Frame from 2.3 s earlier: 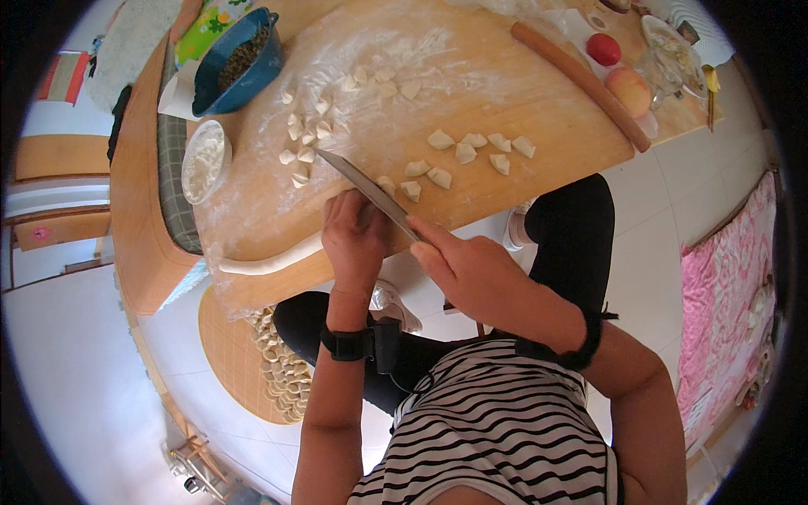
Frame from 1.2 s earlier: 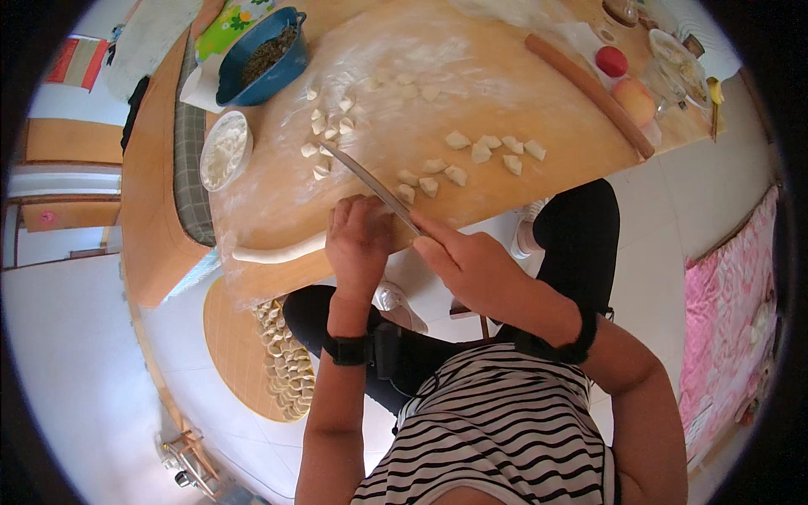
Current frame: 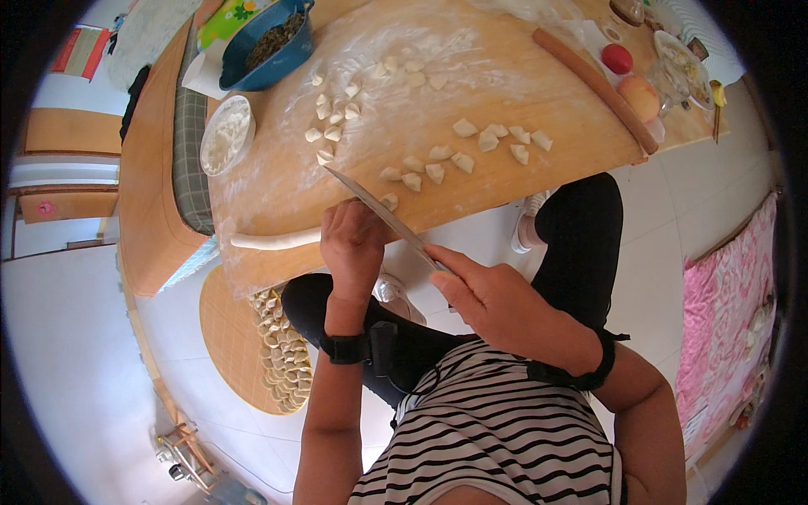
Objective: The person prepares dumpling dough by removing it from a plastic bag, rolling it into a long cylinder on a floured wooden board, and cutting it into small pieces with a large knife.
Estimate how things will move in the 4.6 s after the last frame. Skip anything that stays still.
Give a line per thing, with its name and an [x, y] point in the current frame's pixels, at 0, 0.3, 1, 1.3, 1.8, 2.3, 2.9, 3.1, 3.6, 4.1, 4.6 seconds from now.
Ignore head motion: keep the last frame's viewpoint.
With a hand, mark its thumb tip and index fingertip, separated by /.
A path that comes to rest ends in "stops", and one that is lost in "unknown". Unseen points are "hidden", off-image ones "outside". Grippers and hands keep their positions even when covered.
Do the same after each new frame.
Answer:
large kitchen knife: [386, 217] [371, 195] [368, 212] [342, 191] [352, 230] [325, 203] [334, 220] [314, 204] [326, 239] [303, 214] [306, 233]
long dough roll: [306, 237] [302, 237] [293, 239] [291, 239] [288, 245] [288, 244] [279, 244] [277, 244] [274, 250] [269, 249] [262, 249]
left hand: [376, 224]/[372, 207] [378, 220]/[376, 206] [358, 211]/[350, 202] [358, 213]/[350, 203] [354, 234]/[345, 223] [351, 233]/[344, 221] [335, 221]/[327, 215] [334, 223]/[325, 216] [337, 242]/[325, 233] [327, 239]/[318, 226] [314, 233]/[307, 228]
right hand: [437, 282]/[435, 254] [413, 254]/[413, 228] [418, 271]/[418, 247] [383, 234]/[383, 218] [407, 292]/[406, 259] [366, 252]/[370, 231] [376, 263]/[376, 248] [354, 241]/[354, 227] [376, 291]/[377, 266] [342, 252]/[344, 236] [351, 274]/[355, 255]

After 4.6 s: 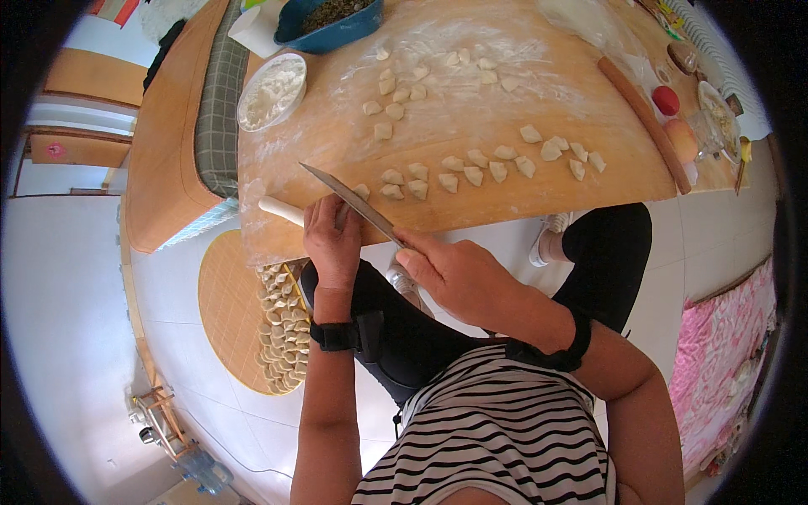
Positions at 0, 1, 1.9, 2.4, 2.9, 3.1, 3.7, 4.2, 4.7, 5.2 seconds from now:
large kitchen knife: [359, 206] [352, 217] [632, 151] [653, 155] [667, 162] [665, 161] [660, 160] [648, 167] [598, 215] [589, 195]
long dough roll: [298, 216] [295, 226] [314, 236] [314, 236] [314, 236] [314, 236] [315, 230] [515, 196] stops
left hand: [352, 210]/[346, 202] [357, 227]/[351, 218] [469, 182]/[475, 138] [532, 175]/[554, 143] [526, 163]/[543, 130] [566, 175]/[579, 151] [348, 231]/[337, 206] [531, 189]/[528, 164] [539, 183]/[538, 164] [523, 178]/[528, 163]
right hand: [404, 257]/[404, 238] [393, 262]/[396, 246] [656, 215]/[632, 179] [681, 218]/[649, 187] [693, 225]/[662, 194] unknown

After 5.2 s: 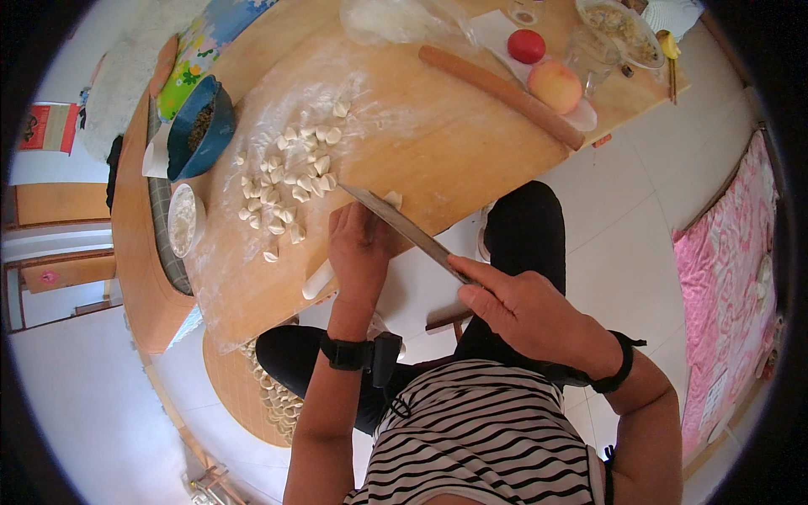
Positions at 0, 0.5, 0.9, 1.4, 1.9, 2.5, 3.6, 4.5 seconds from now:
large kitchen knife: [410, 232] [386, 211] [400, 230] [402, 243] [376, 233] [360, 224] [355, 236] [341, 248]
long dough roll: [333, 265] [333, 266] [330, 273] [333, 274] [318, 281] [318, 282] [338, 247] [334, 259]
left hand: [378, 223]/[375, 209] [381, 222]/[373, 210] [385, 238]/[377, 226] [391, 243]/[382, 227] [361, 233]/[351, 219] [362, 235]/[353, 224] [346, 246]/[335, 235] [340, 257]/[332, 249]
right hand: [466, 295]/[459, 265] [436, 260]/[433, 235] [462, 294]/[451, 264] [456, 302]/[449, 271] [434, 289]/[426, 261] [409, 268]/[408, 248] [405, 286]/[404, 262] [391, 299]/[390, 271]

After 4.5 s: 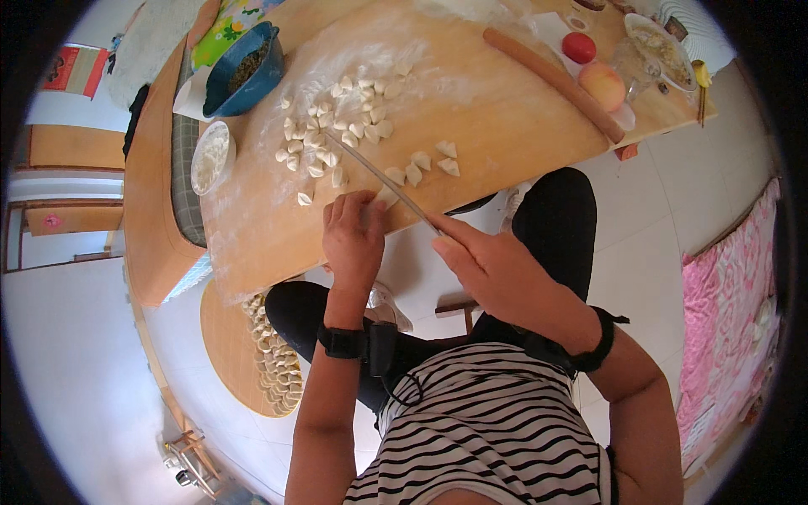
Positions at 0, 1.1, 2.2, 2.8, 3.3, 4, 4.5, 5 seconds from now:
large kitchen knife: [394, 189] [382, 212] [384, 244] [357, 216] [354, 236] [353, 246] [343, 238] [329, 247]
long dough roll: [381, 202] [363, 208] [358, 239] [349, 221] [341, 235] [338, 244] [336, 238] [332, 242]
left hand: [379, 210]/[371, 200] [368, 215]/[357, 203] [372, 235]/[363, 225] [352, 230]/[342, 222] [353, 231]/[343, 227] [347, 244]/[336, 239] [337, 247]/[329, 237] [335, 245]/[327, 237]
right hand: [441, 245]/[437, 223] [435, 269]/[432, 245] [434, 295]/[432, 272] [409, 272]/[405, 250] [405, 281]/[407, 258] [404, 294]/[403, 276] [388, 277]/[385, 256] [377, 283]/[379, 270]

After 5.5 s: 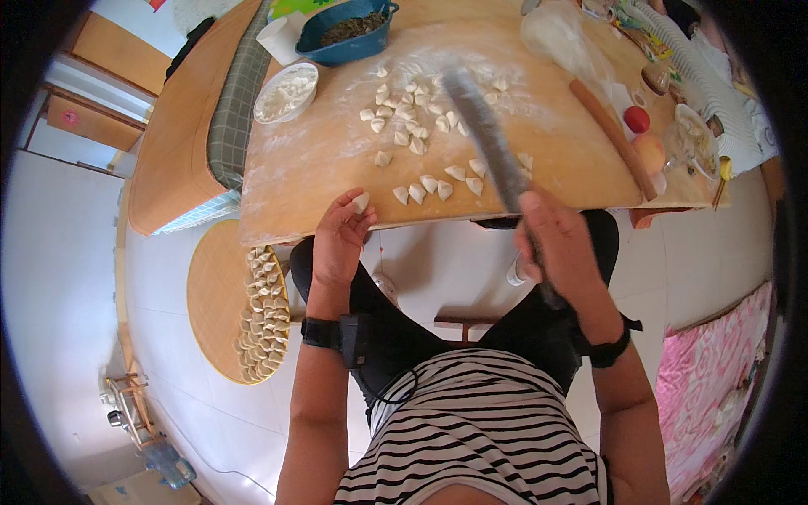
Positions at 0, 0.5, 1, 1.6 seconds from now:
large kitchen knife: [490, 145] [592, 141] [578, 133] [522, 63]
long dough roll: [361, 202] [378, 191] [368, 198] [366, 170]
left hand: [353, 208]/[360, 193] [366, 191]/[376, 177] [378, 201]/[380, 187] [366, 181]/[366, 164]
right hand: [523, 200]/[505, 190] [597, 200]/[602, 164] [596, 190]/[598, 157] [546, 106]/[539, 84]

